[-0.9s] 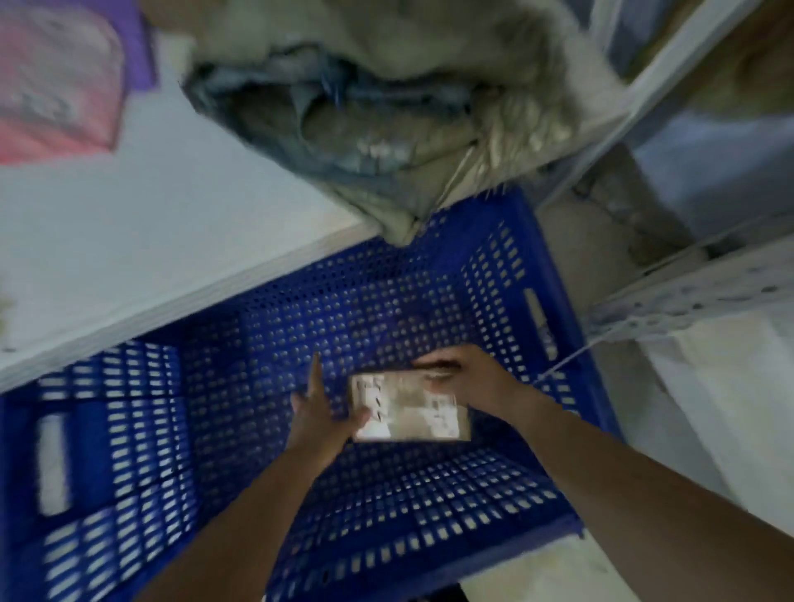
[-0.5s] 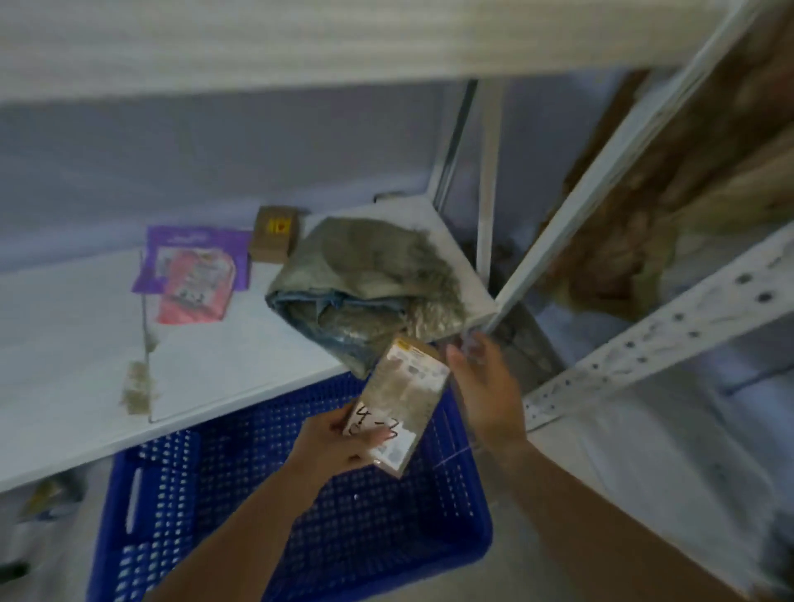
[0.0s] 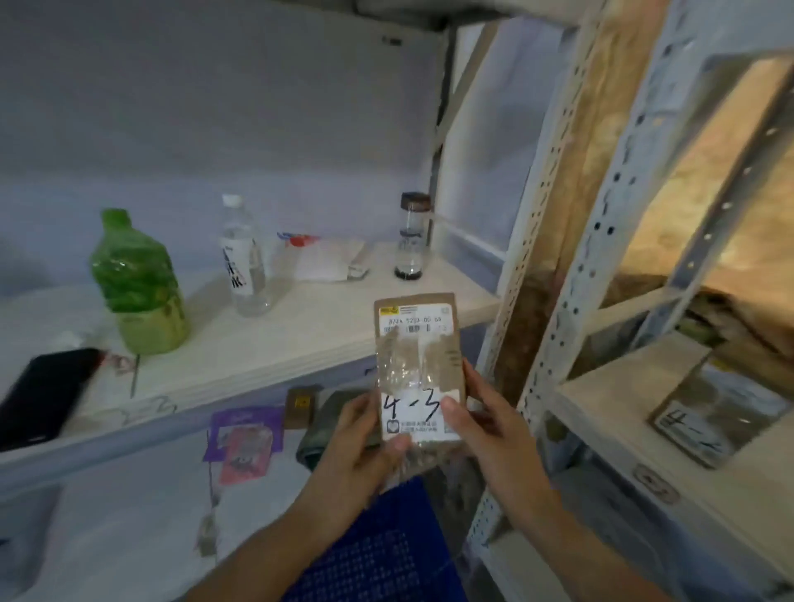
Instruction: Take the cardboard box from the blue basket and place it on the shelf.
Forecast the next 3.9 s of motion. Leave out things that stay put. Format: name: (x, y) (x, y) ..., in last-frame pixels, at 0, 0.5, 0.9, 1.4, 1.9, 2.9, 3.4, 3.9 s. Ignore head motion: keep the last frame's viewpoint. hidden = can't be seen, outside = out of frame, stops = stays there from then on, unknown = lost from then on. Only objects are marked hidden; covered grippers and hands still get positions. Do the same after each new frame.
small cardboard box with white label marked 4-3: (419, 370) hidden hidden hidden hidden outside outside outside

